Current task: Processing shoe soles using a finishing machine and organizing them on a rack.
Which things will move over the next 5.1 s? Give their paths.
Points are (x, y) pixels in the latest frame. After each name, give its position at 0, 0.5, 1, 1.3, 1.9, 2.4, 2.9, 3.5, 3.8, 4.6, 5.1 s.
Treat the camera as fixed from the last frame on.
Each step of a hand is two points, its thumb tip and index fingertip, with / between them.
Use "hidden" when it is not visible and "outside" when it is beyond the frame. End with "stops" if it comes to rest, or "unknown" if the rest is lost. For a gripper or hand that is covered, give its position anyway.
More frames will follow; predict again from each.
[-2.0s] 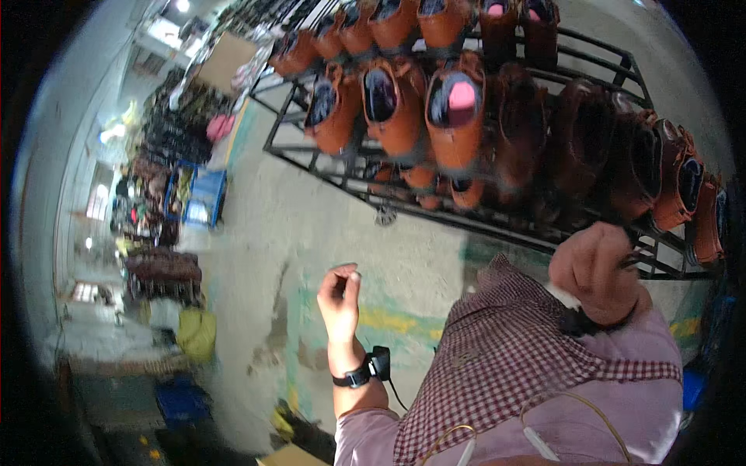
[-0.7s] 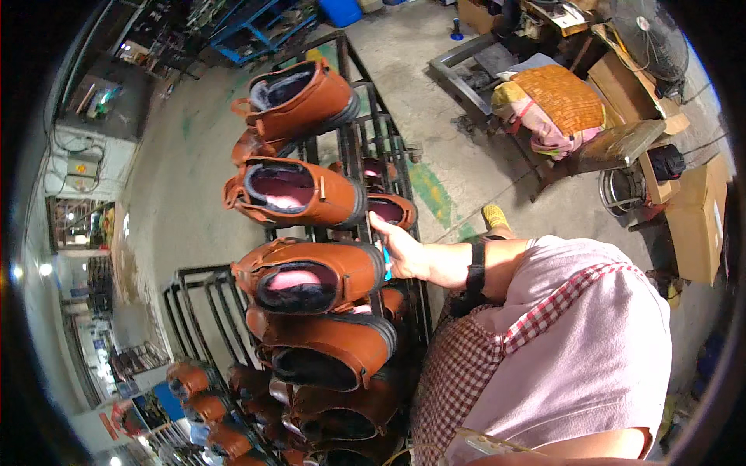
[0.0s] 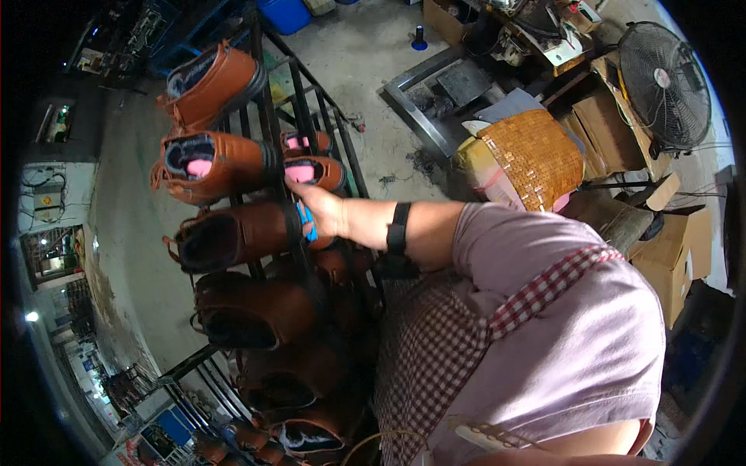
black metal wheeled shoe rack loaded with boots: (297, 250) (271, 138) (316, 90) (365, 143) (422, 143) (390, 26) stops
brown leather boot with black sole: hidden hidden hidden (367, 219) (422, 210) (354, 253) (455, 62) (459, 5) outside outside outside
brown leather boot with black sole: hidden hidden hidden (345, 203) (368, 201) stops
brown leather boot with black sole: hidden hidden hidden (332, 165) (357, 169) stops
small blue-handled thread snips: (307, 220) (293, 117) (314, 27) (471, 84) (543, 75) (531, 70) (475, 67) (500, 1) outside outside outside
left hand: (284, 428)/(272, 428) (251, 379)/(241, 385) (343, 365)/(341, 380) (319, 325)/(317, 345) (354, 209)/(339, 210) (370, 247)/(358, 257) (497, 73)/(493, 81) (459, 22)/(418, 23) outside outside outside
right hand: (287, 178)/(272, 209) (279, 83)/(265, 103) (302, 5)/(286, 14) (451, 80)/(446, 92) (529, 62)/(523, 72) (522, 60)/(520, 70) (473, 76)/(474, 77) outside/(486, 3) (486, 6)/outside (487, 5)/(487, 2) (491, 1)/(500, 2)

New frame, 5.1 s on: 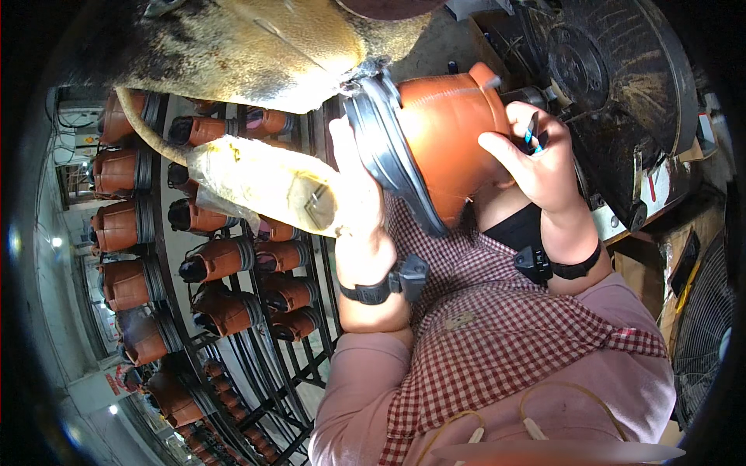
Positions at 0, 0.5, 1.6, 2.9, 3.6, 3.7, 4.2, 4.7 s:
brown leather boot with black sole: (431, 142) (449, 187) (423, 102) (467, 192) (443, 147) (435, 136) (420, 165) (292, 258)
small blue-handled thread snips: (533, 134) (542, 108) hidden hidden hidden (505, 184) (525, 187) (403, 225)
left hand: (339, 154)/(358, 123) (453, 256)/(380, 185) (369, 124)/(362, 79) (431, 226)/(379, 171) (358, 129)/(346, 89) (353, 120)/(343, 87) (369, 120)/(342, 89) (350, 230)/(280, 215)
right hand: (482, 139)/(511, 139) (494, 107)/(493, 107) (465, 63)/(451, 36) (505, 141)/(488, 109) (506, 142)/(479, 111) (508, 138)/(486, 100) (528, 179)/(515, 162) (372, 235)/(368, 219)

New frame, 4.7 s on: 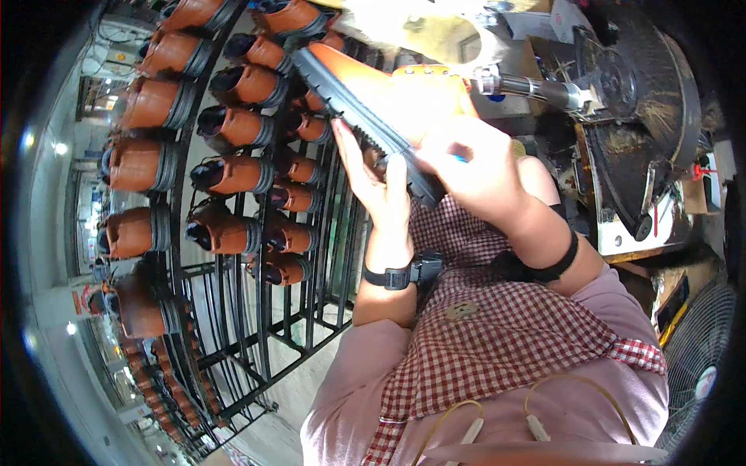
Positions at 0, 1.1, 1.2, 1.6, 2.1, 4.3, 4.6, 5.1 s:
brown leather boot with black sole: (385, 116) (370, 288) (329, 311) (288, 315) (280, 317) stops
brown leather boot with black sole: (283, 269) (283, 269) (283, 269) (283, 269) (286, 272) (496, 87) (496, 118) (500, 109)
small blue-handled thread snips: (458, 157) (503, 200) (493, 207) (460, 223) (486, 219) (568, 110) (578, 117) (575, 124)
left hand: (402, 153)/(337, 122) (351, 296)/(348, 287) (324, 328)/(319, 319) (305, 328)/(312, 311) (291, 261)/(293, 270) (444, 63)/(441, 54) (458, 96)/(455, 90) (492, 155)/(445, 112)
right hand: (426, 159)/(427, 143) (492, 208)/(485, 194) (483, 215)/(474, 200) (457, 234)/(446, 214) (469, 224)/(464, 214) (526, 107)/(550, 117) (538, 104)/(551, 109) (583, 96)/(564, 78)

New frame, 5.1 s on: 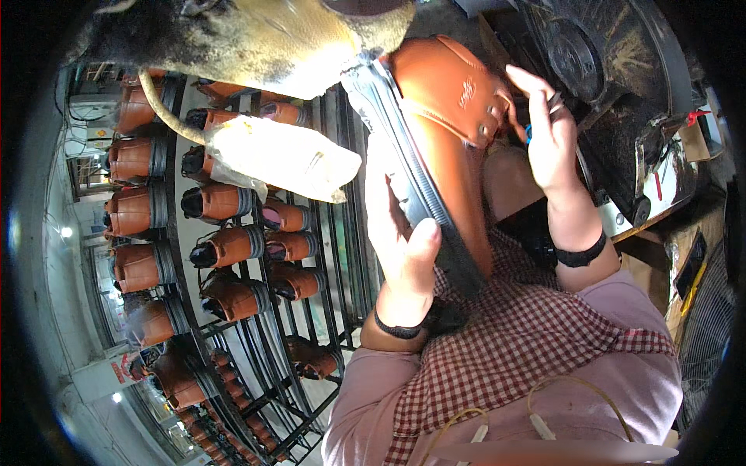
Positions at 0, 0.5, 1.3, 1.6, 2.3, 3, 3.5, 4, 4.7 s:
brown leather boot with black sole: (437, 146) (432, 118) (426, 100) (451, 141) (471, 176) (434, 132) (431, 117) (334, 187) (366, 238)
small blue-handled thread snips: (536, 122) hidden hidden hidden hidden hidden (550, 142) (457, 167) (435, 223)
left hand: (430, 213)/(389, 158) (388, 141)/(381, 114) (355, 89)/(379, 63) (345, 81)/(374, 66) (459, 230)/(402, 166) (373, 134)/(348, 92) (360, 104)/(364, 93) (344, 214)/(302, 185) (339, 264)/(335, 206)
right hand: (538, 87)/(512, 69) (484, 76)/(462, 48) (479, 72)/(468, 55) (499, 122)/(497, 106) (506, 118)/(489, 94) (492, 126)/(471, 92) (558, 121)/(532, 108) (447, 175)/(456, 170) (419, 225)/(405, 214)

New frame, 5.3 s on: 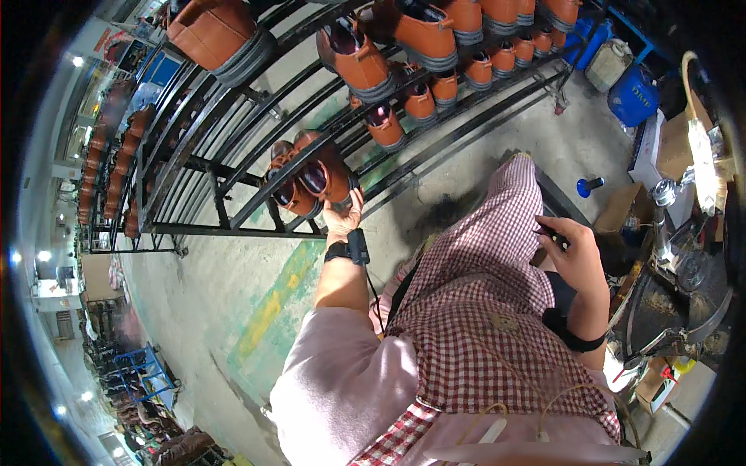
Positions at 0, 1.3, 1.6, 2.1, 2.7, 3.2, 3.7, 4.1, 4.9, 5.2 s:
brown leather boot with black sole: (382, 123) (554, 199) (605, 157) (632, 194) (639, 196) (627, 201) (616, 223) (614, 200) (634, 186) (623, 188)
small blue-handled thread snips: (552, 236) (587, 265) (653, 237) (656, 255) (664, 256) (660, 261) (674, 259) hidden hidden hidden
left hand: (326, 195)/(349, 187) (540, 179)/(545, 161) (629, 164)/(612, 110) (668, 179)/(669, 156) (680, 165)/(677, 171) (651, 171)/(638, 143) (633, 264)/(631, 185) (630, 187)/(626, 174) (660, 161)/(661, 156) (656, 153)/(654, 154)
right hand: (543, 241)/(544, 220) (594, 228)/(590, 226) (647, 216)/(649, 213) (644, 232)/(649, 230) (653, 231)/(657, 228) (652, 234)/(658, 254) (671, 235)/(666, 231) (656, 238)/(656, 223) (667, 210)/(675, 196) (658, 218)/(665, 210)

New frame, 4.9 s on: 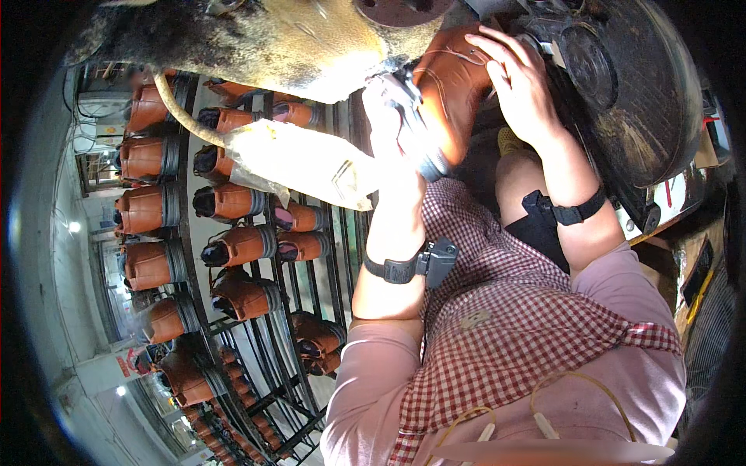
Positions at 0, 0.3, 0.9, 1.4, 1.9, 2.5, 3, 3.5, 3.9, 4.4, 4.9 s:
brown leather boot with black sole: (445, 99) (446, 112) (478, 177) (476, 175) (458, 150) (449, 120) (358, 179) (337, 223) (353, 233) (328, 297) (321, 295)
small blue-handled thread snips: hidden hidden hidden hidden hidden (574, 160) (460, 179) (456, 202) (454, 217) (451, 231) (486, 210)
left hand: (378, 104)/(392, 70) (384, 82)/(396, 69) (359, 106)/(364, 82) (450, 216)/(399, 157) (403, 147)/(374, 97) (356, 114)/(375, 101) (375, 218)/(309, 188) (320, 262)/(314, 212) (325, 288)/(297, 229) (330, 321)/(332, 300) (350, 269)/(349, 265)
right hand: (488, 61)/(471, 38) (497, 79)/(490, 61) (526, 148)/(521, 123) (520, 131)/(505, 107) (532, 137)/(508, 106) (572, 158)/(555, 147) (431, 189)/(439, 176) (415, 230)/(387, 207) (415, 212)/(387, 206) (450, 238)/(434, 226) (472, 222)/(460, 201)

